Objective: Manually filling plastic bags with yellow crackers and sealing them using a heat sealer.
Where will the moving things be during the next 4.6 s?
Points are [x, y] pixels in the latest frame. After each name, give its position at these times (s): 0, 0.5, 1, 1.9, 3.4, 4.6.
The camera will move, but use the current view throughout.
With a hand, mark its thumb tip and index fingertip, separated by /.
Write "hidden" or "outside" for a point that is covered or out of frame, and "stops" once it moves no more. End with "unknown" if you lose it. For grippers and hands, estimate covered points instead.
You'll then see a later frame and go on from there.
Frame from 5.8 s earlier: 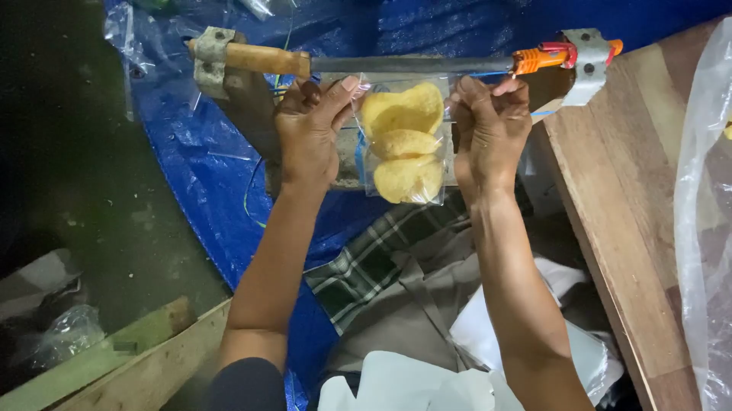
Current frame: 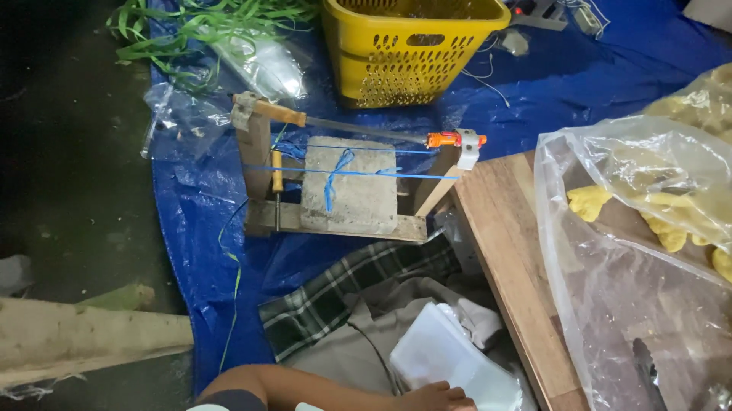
small clear plastic bag: [452, 360] [452, 360] [491, 408] outside outside [511, 342]
left hand: outside outside [473, 392]/[473, 390] [600, 406]/[601, 400] [577, 400]/[590, 397] [517, 331]/[515, 327]

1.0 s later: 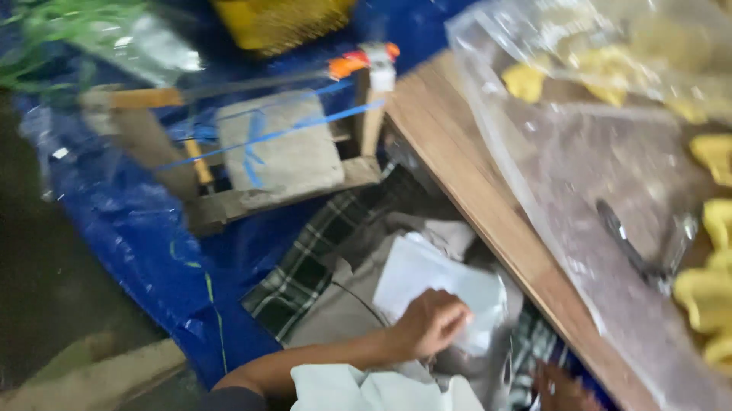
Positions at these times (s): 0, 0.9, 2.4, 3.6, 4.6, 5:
small clear plastic bag: [486, 331] [585, 309] [567, 311] [495, 257] [468, 229] [490, 230]
metal tongs: [654, 257] [654, 257] [654, 257] [654, 257] [654, 257] [662, 202]
left hand: [466, 321]/[465, 321] [586, 300]/[586, 295] [563, 302]/[575, 295] [496, 247]/[494, 243] [463, 233]/[465, 231] [483, 225]/[483, 223]
right hand: [542, 370]/[554, 370] [624, 325]/[610, 306] [623, 305]/[599, 314] [639, 312]/[619, 296] [637, 241]/[725, 231] [610, 196]/[701, 184]

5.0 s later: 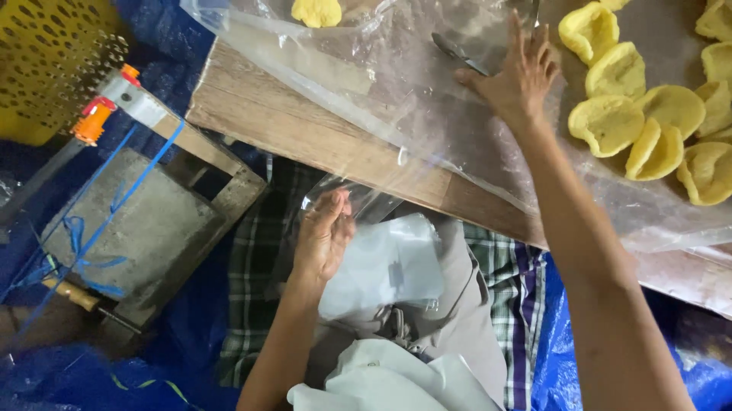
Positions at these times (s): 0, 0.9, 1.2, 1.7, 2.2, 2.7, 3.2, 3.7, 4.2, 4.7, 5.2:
small clear plastic bag: [360, 188] [485, 20] [438, 56] [419, 123] [386, 172] [381, 200] [399, 191] [450, 258] [457, 277] [454, 236] [428, 212]
metal tongs: [498, 51] [520, 20] [616, 53] [687, 92] [618, 198] [594, 213] [605, 204] [601, 264] [700, 191] [664, 169] [599, 244]
yellow cracker: [589, 31] [589, 31] [589, 31] [593, 33] [538, 123] [507, 151] [490, 169] [482, 251] [457, 281] [445, 249] [417, 222]
yellow cracker: [605, 123] [605, 123] [605, 123] [605, 123] [605, 123] [605, 123] [605, 123] [605, 123] [605, 123] [610, 115] [510, 170]
left hand: [337, 197]/[342, 192] [450, 24]/[454, 30] [393, 100]/[398, 93] [376, 154]/[384, 149] [366, 178]/[370, 172] [363, 192]/[366, 183] [384, 192]/[387, 189] [368, 200]/[424, 221] [432, 269]/[460, 232] [436, 269]/[445, 195] [398, 255]/[437, 172]
right hand: [455, 74]/[519, 10] [475, 75]/[544, 10] [586, 78]/[644, 16] [650, 111]/[643, 51] [627, 194]/[602, 190] [621, 194]/[579, 186] [621, 214]/[616, 128] [598, 272]/[600, 186] [660, 189]/[688, 138] [674, 145]/[669, 139] [679, 234]/[612, 234]

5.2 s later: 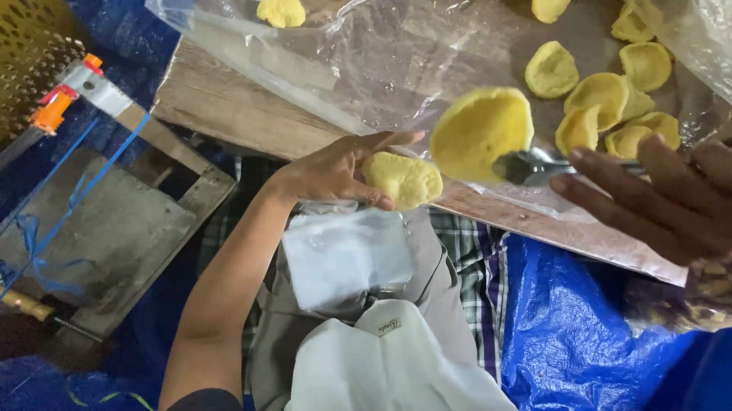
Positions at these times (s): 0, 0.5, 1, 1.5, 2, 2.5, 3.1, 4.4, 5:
small clear plastic bag: [412, 171] [413, 197] [416, 223] [407, 239] [407, 237] [426, 248] [427, 235] [407, 252] [410, 259]
metal tongs: [560, 168] [540, 180] [527, 186] [481, 180] [505, 206] [492, 218] [504, 206] [474, 232] [588, 85]
yellow cracker: [403, 180] [402, 201] [405, 221] [403, 250] [403, 246] [413, 265] [410, 240] [389, 275] [405, 287]
yellow cracker: [482, 135] [451, 171] [449, 199] [414, 186] [431, 195] [445, 237] [451, 224] [410, 250] [412, 251]
left hand: [386, 212]/[419, 135] [398, 227]/[426, 175] [417, 248]/[434, 190] [382, 206]/[398, 182] [391, 208]/[410, 189] [416, 247]/[410, 190] [415, 259]/[412, 216] [393, 232]/[412, 218] [399, 264]/[403, 238]
right hand: [621, 180]/[570, 181] [582, 186]/[558, 174] [541, 199]/[530, 147] [506, 184]/[485, 176] [511, 212]/[516, 145] [507, 229]/[492, 182] [521, 219]/[512, 167] [480, 236]/[465, 197] [605, 93]/[596, 77]

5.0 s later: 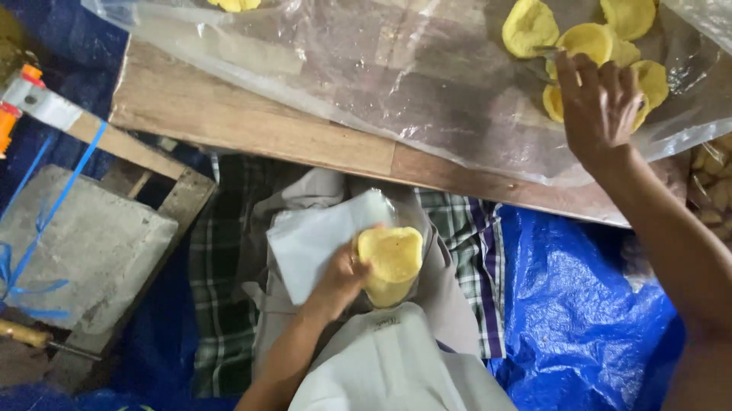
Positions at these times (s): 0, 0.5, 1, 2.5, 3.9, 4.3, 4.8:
small clear plastic bag: [390, 260] [402, 218] [399, 201] [372, 284] [308, 247] [265, 259] [227, 263]
metal tongs: [555, 59] [562, 23] [544, 116] [479, 155] [419, 171] stops
yellow cracker: [387, 291] [387, 250] [379, 224] [367, 322] [324, 287] [286, 297] [256, 297]
yellow cracker: [390, 252] [403, 206] [409, 183] [371, 290] [316, 262] [277, 276] [243, 279]
yellow cracker: [530, 29] outside [452, 119] [357, 280] [258, 273] [209, 290] [169, 296]
left hand: [377, 268]/[382, 239] [389, 229]/[378, 182] [399, 218]/[389, 153] [356, 247]/[372, 221] [262, 198]/[261, 181] [201, 231]/[213, 215] [145, 244]/[168, 226]
right hand: [574, 65]/[564, 50] [575, 34]/outside [567, 133]/[545, 75] [493, 183]/[482, 120] [323, 181]/[334, 146] [276, 189]/[287, 153] [237, 195]/[245, 157]

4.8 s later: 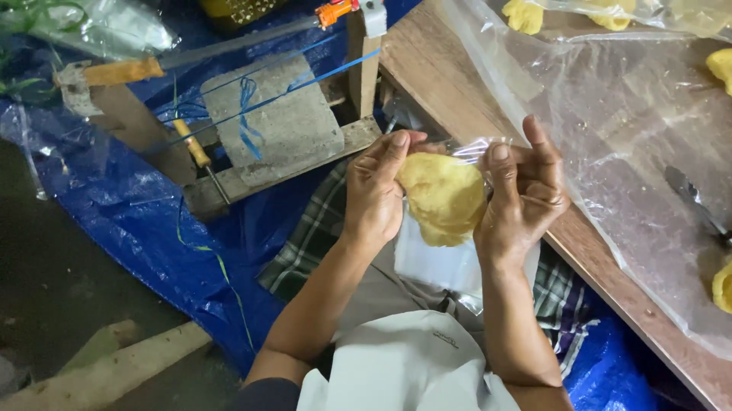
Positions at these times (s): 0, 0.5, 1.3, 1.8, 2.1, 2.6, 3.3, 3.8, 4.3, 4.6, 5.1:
small clear plastic bag: [443, 192] [411, 191] [397, 166] [384, 166] [376, 164] [341, 143] [285, 128] [278, 122] stops
yellow cracker: [444, 233] [415, 235] [406, 215] [392, 204] [379, 199] [353, 170] [305, 165] [300, 159] stops
yellow cracker: [445, 212] [413, 213] [404, 196] [392, 189] [382, 185] [351, 156] [296, 139] [290, 134] stops
yellow cracker: [441, 185] [406, 185] [395, 167] [382, 163] [373, 161] [336, 134] [275, 109] [268, 105] stops
left hand: [402, 137]/[419, 134] [368, 127]/[381, 121] [345, 122]/[356, 112] [340, 143]/[339, 121] [331, 147]/[328, 122] [299, 124]/[295, 117] [225, 86]/[206, 112] [215, 83]/[196, 115] [216, 86]/[197, 114] stops
right hand: [499, 147]/[536, 123] [463, 147]/[480, 117] [446, 123]/[467, 70] [438, 135]/[440, 70] [425, 131]/[427, 56] [382, 104]/[382, 59] [310, 71]/[329, 56] [304, 64]/[320, 52] stops

